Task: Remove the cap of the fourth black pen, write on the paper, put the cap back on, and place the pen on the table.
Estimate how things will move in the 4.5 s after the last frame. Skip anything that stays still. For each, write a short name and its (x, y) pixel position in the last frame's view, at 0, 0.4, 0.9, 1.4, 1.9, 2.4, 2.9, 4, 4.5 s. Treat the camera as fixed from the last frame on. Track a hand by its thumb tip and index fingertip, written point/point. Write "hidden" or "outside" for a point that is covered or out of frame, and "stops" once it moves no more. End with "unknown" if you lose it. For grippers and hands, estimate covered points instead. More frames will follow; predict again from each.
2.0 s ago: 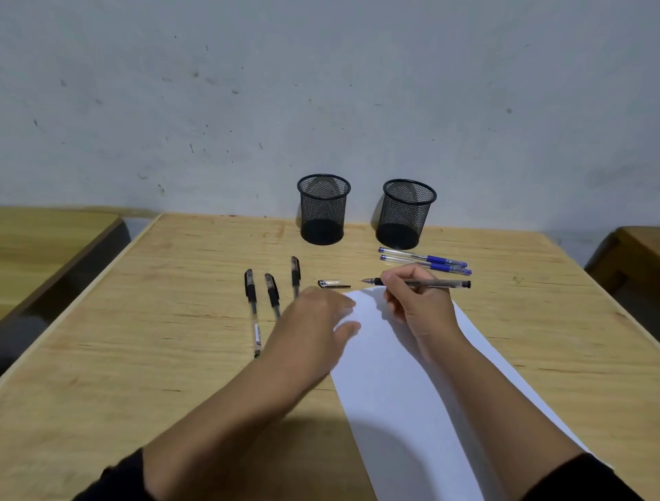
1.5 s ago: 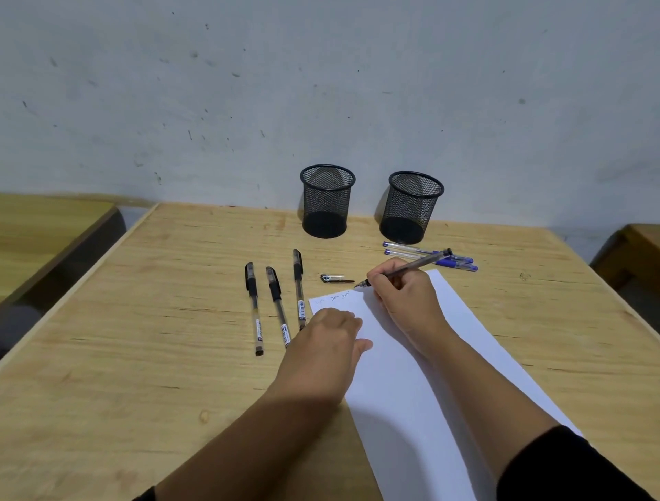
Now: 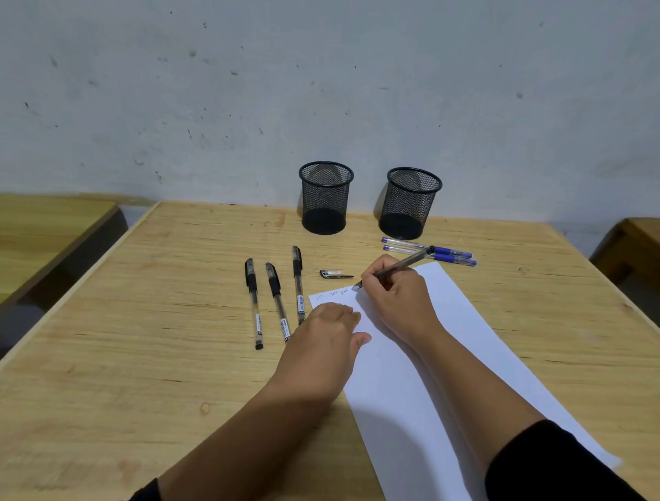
black gel pen: (395, 268) (396, 267) (398, 264) (399, 264) (424, 248) (409, 239) (400, 234) (497, 277) outside
black pen cap: (334, 274) (334, 274) (334, 274) (334, 274) (336, 273) (346, 248) (346, 238) (505, 216) outside
left hand: (370, 323)/(364, 300) (370, 322)/(363, 298) (369, 323)/(363, 299) (371, 324)/(365, 300) (326, 263)/(328, 264) (334, 243)/(343, 244) (331, 231)/(345, 234) (412, 239)/(390, 223) outside/(616, 335)
right hand: (369, 274)/(363, 281) (370, 272)/(365, 279) (372, 270)/(369, 277) (376, 267)/(370, 274) (396, 241)/(393, 241) (382, 236)/(388, 242) (369, 229)/(378, 236) (500, 251)/(501, 251) outside

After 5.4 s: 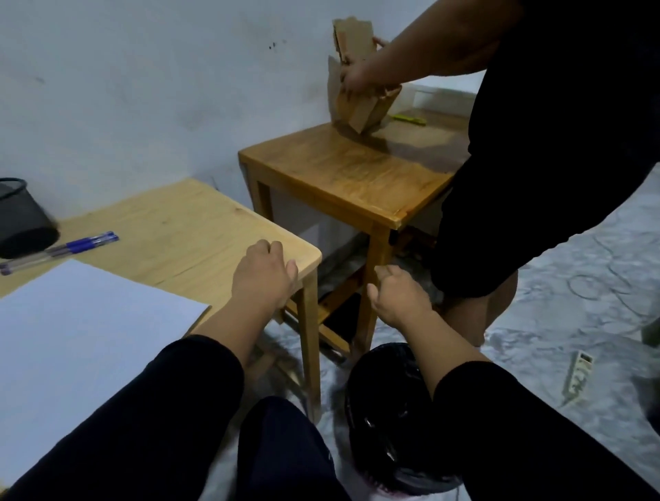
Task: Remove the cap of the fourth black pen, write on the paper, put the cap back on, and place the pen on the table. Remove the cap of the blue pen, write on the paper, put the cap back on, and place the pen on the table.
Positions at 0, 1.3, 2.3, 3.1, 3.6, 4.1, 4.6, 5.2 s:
blue gel pen: (9, 248) (9, 248) outside outside outside (25, 203) (1, 255) outside
blue pen cap: (87, 239) (87, 239) outside outside outside outside outside outside
left hand: (293, 254)/(277, 245) (5, 260)/(13, 261) outside outside outside outside outside outside
right hand: (369, 280)/(379, 262) (92, 237)/(95, 230) outside outside outside (25, 207)/(7, 208) outside outside

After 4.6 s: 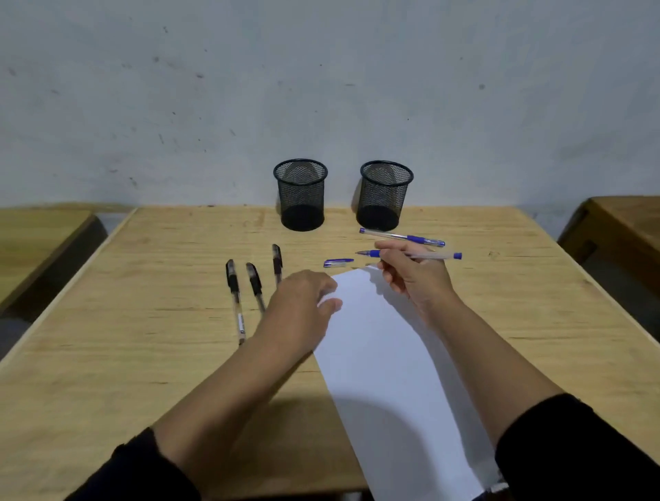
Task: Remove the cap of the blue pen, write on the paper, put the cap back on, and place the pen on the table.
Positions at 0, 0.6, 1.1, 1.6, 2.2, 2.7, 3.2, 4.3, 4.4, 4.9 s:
blue gel pen: (409, 254) (378, 259) (374, 260) (374, 260) (376, 258) (418, 242) (418, 233) (455, 272) (459, 276) (453, 281)
blue pen cap: (337, 262) (337, 262) (337, 262) (337, 262) (337, 262) (339, 260) (366, 240) (422, 241) (427, 247) (426, 252)
left hand: (339, 293)/(335, 275) (339, 313)/(333, 308) (340, 308)/(336, 293) (341, 307)/(336, 290) (338, 302)/(331, 300) (331, 256)/(333, 252) (355, 239)/(365, 238) (396, 253)/(392, 241) (402, 266)/(396, 252) (397, 267)/(393, 248)
right hand: (381, 253)/(374, 245) (349, 267)/(344, 273) (347, 268)/(345, 278) (347, 264)/(346, 273) (351, 263)/(348, 271) (391, 237)/(391, 242) (389, 233)/(392, 236) (460, 274)/(454, 275) (464, 278)/(457, 280) (454, 278)/(457, 278)

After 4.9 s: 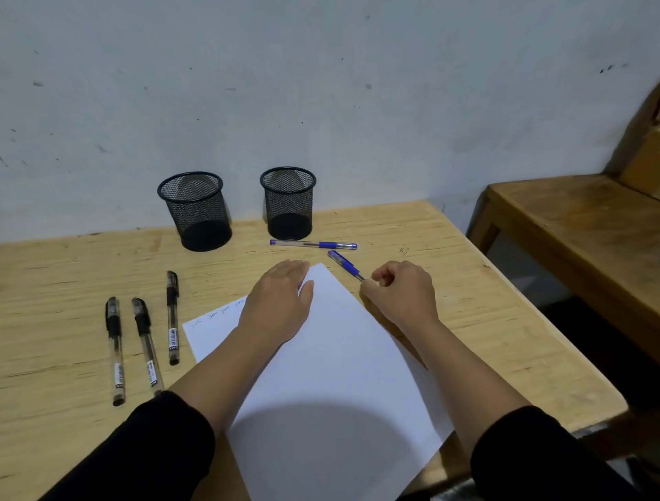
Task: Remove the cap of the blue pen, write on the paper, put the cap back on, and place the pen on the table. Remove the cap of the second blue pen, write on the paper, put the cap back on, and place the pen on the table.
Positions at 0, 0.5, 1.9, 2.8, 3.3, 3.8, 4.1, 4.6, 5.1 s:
blue gel pen: (313, 244) (314, 243) (254, 250) (295, 233) (361, 227) (334, 261) (308, 268) (289, 267) (283, 272)
blue pen cap: (348, 246) (347, 246) (209, 209) (238, 238) (222, 253) (237, 280) (231, 277) stops
left hand: (308, 277)/(305, 257) (309, 276)/(303, 253) (223, 225)/(217, 211) (240, 244)/(246, 234) (227, 255)/(229, 249) (237, 277)/(239, 266) (251, 309)/(247, 292) (251, 312)/(241, 292) (250, 314)/(240, 292)
right hand: (367, 280)/(371, 279) (352, 246)/(352, 236) (249, 266)/(252, 238) (277, 230)/(271, 236) (339, 218)/(341, 227) (302, 256)/(300, 261) (278, 278)/(270, 275) (263, 278)/(258, 287) (255, 284)/(255, 290)

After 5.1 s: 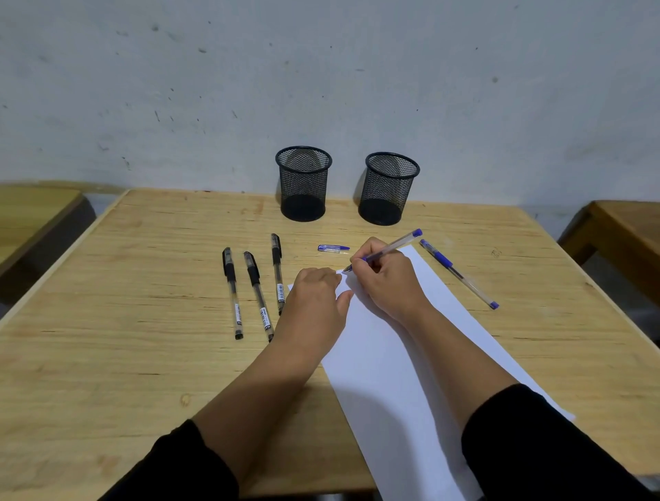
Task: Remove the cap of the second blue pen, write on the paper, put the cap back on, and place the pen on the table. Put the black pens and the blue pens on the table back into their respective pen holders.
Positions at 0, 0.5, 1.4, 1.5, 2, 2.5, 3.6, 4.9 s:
blue gel pen: (384, 251) (385, 250) (411, 242) (422, 239) (426, 230) (425, 223) (454, 279) (454, 273)
blue pen cap: (332, 248) (332, 248) (335, 248) (335, 248) (355, 236) (368, 230) (419, 244) (427, 247)
bunch of three black pens: (259, 294) (259, 294) (259, 294) (259, 294) (259, 294) (259, 294) (259, 294) (282, 282)
left hand: (349, 284)/(338, 263) (349, 284)/(338, 263) (335, 257)/(334, 253) (331, 243)/(330, 228) (343, 232)/(353, 233) (361, 227)/(372, 225) (391, 267)/(385, 250) (293, 260)/(238, 253)
right hand: (355, 258)/(352, 264) (358, 256)/(354, 263) (379, 243)/(378, 248) (389, 241)/(388, 243) (400, 225)/(402, 229) (395, 221)/(400, 226) (463, 282)/(461, 286) (444, 264)/(462, 241)

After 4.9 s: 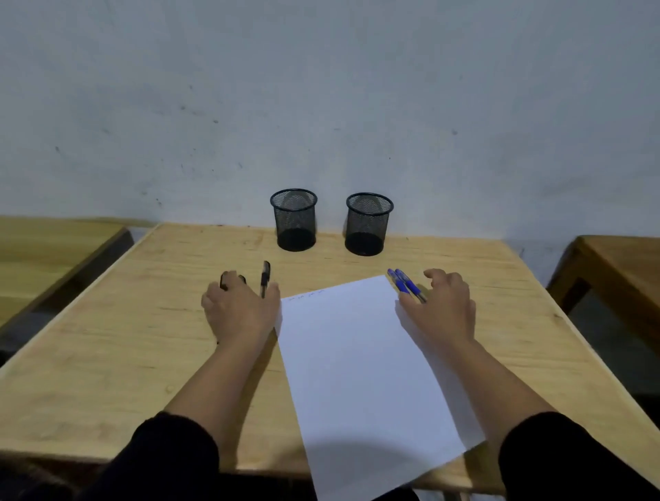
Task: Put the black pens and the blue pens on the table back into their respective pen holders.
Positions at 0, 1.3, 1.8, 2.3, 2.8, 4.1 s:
blue gel pen: (425, 297) (417, 292) (421, 277) (416, 189) (401, 167) (382, 210)
blue pen cap: (401, 275) (396, 273) (403, 254) (425, 155) (421, 141) (398, 188)
blue gel pen: (418, 299) (412, 295) (417, 279) (410, 192) (397, 168) (375, 215)
blue pen cap: (393, 275) (390, 275) (398, 256) (416, 154) (416, 139) (379, 197)
bunch of three black pens: (245, 296) (251, 294) (257, 278) (280, 170) (282, 154) (292, 211)
left hand: (272, 282)/(229, 275) (263, 282)/(249, 264) (266, 272)/(253, 255) (277, 163)/(266, 148) (286, 150)/(272, 136) (279, 166)/(249, 150)
right hand: (406, 290)/(426, 270) (411, 289)/(410, 298) (415, 277)/(408, 268) (410, 184)/(418, 174) (401, 164)/(409, 152) (391, 191)/(401, 177)

